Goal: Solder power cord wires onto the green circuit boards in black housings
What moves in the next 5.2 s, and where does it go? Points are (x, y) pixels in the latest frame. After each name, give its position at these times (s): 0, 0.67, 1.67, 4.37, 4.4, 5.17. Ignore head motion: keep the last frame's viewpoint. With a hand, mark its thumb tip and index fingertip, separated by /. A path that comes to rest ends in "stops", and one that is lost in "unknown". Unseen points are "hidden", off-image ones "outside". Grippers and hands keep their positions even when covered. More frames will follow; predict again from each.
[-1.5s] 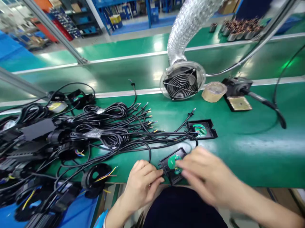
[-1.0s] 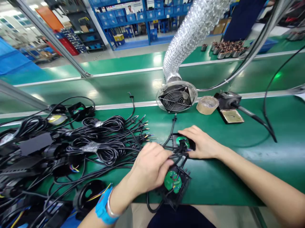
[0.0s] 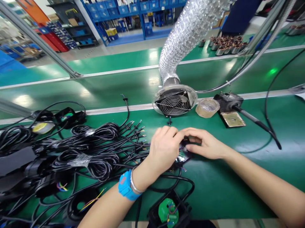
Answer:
shallow black housing with green circuit board: (184, 148) (184, 158) (172, 148) (169, 153) (167, 152) (172, 146)
black power cord: (169, 156) (172, 167) (160, 160) (156, 164) (154, 165) (157, 154)
left hand: (179, 137)/(183, 135) (181, 166)/(180, 150) (174, 160)/(168, 143) (164, 165)/(169, 143) (160, 163)/(167, 144) (157, 149)/(161, 149)
right hand: (184, 148)/(178, 139) (188, 147)/(183, 144) (180, 144)/(179, 144) (177, 154)/(173, 145) (178, 154)/(174, 146) (174, 155)/(171, 140)

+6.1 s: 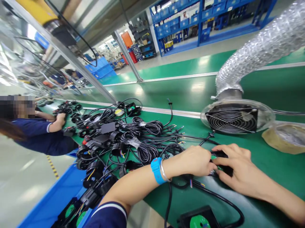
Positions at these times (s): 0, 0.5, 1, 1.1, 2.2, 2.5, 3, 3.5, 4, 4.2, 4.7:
shallow black housing with green circuit board: (219, 164) (214, 161) (208, 162) (208, 162) (210, 161) (213, 161) (216, 163) (225, 165) (226, 168) (228, 169) (230, 168)
black power cord: (204, 167) (201, 165) (196, 158) (196, 158) (198, 163) (200, 162) (201, 162) (206, 168) (208, 171) (211, 172) (213, 172)
left hand: (217, 167)/(207, 163) (211, 163)/(203, 161) (196, 160)/(201, 152) (197, 163)/(202, 151) (202, 161)/(200, 164) (202, 161)/(201, 165) (205, 165)/(202, 165) (217, 179)/(227, 163) (218, 178)/(225, 165) (217, 177)/(233, 161) (224, 178)/(234, 164)
right hand: (215, 166)/(212, 167) (209, 164)/(212, 165) (208, 164)/(209, 162) (208, 164)/(208, 162) (205, 170)/(207, 161) (209, 172)/(206, 159) (218, 177)/(213, 162) (236, 179)/(233, 158) (234, 178)/(236, 161) (232, 178)/(235, 160) (231, 176)/(229, 161)

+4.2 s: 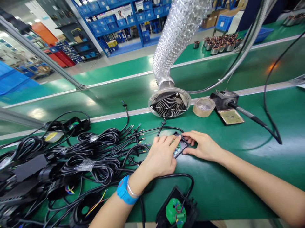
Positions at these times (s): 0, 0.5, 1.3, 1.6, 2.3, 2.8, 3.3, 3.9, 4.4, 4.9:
black housing with green circuit board: (176, 210) (176, 210) (176, 210) (176, 210) (177, 219) (188, 201) stops
shallow black housing with green circuit board: (179, 146) (181, 144) (171, 147) (170, 146) (174, 147) (174, 147) (173, 149) (174, 148) (175, 145) (176, 146)
black power cord: (168, 155) (171, 154) (161, 155) (162, 156) (158, 160) (162, 160) (163, 156) (166, 155) (166, 152) (166, 152)
left hand: (173, 157)/(180, 138) (178, 155)/(182, 140) (165, 161)/(161, 153) (166, 159)/(165, 153) (156, 162)/(160, 158) (169, 162)/(166, 150) (165, 158)/(163, 153) (165, 155)/(165, 157) (166, 154)/(167, 159) (166, 154)/(167, 153)
right hand: (183, 151)/(182, 137) (183, 150)/(179, 139) (176, 150)/(175, 144) (170, 160)/(167, 155) (186, 176)/(189, 179) (183, 150)/(186, 151) (179, 148)/(175, 147) (175, 151)/(177, 150) (177, 148)/(173, 147) (178, 148)/(173, 146)

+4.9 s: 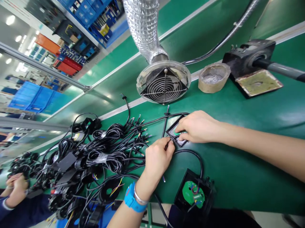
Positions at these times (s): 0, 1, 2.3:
shallow black housing with green circuit board: (179, 132) (177, 134) (171, 143)
black power cord: (169, 141) (169, 141) (159, 151)
left hand: (169, 142)/(170, 141) (170, 143)/(171, 143) (172, 145)/(166, 133)
right hand: (181, 135)/(176, 133) (181, 139)/(175, 132) (187, 152)/(185, 147)

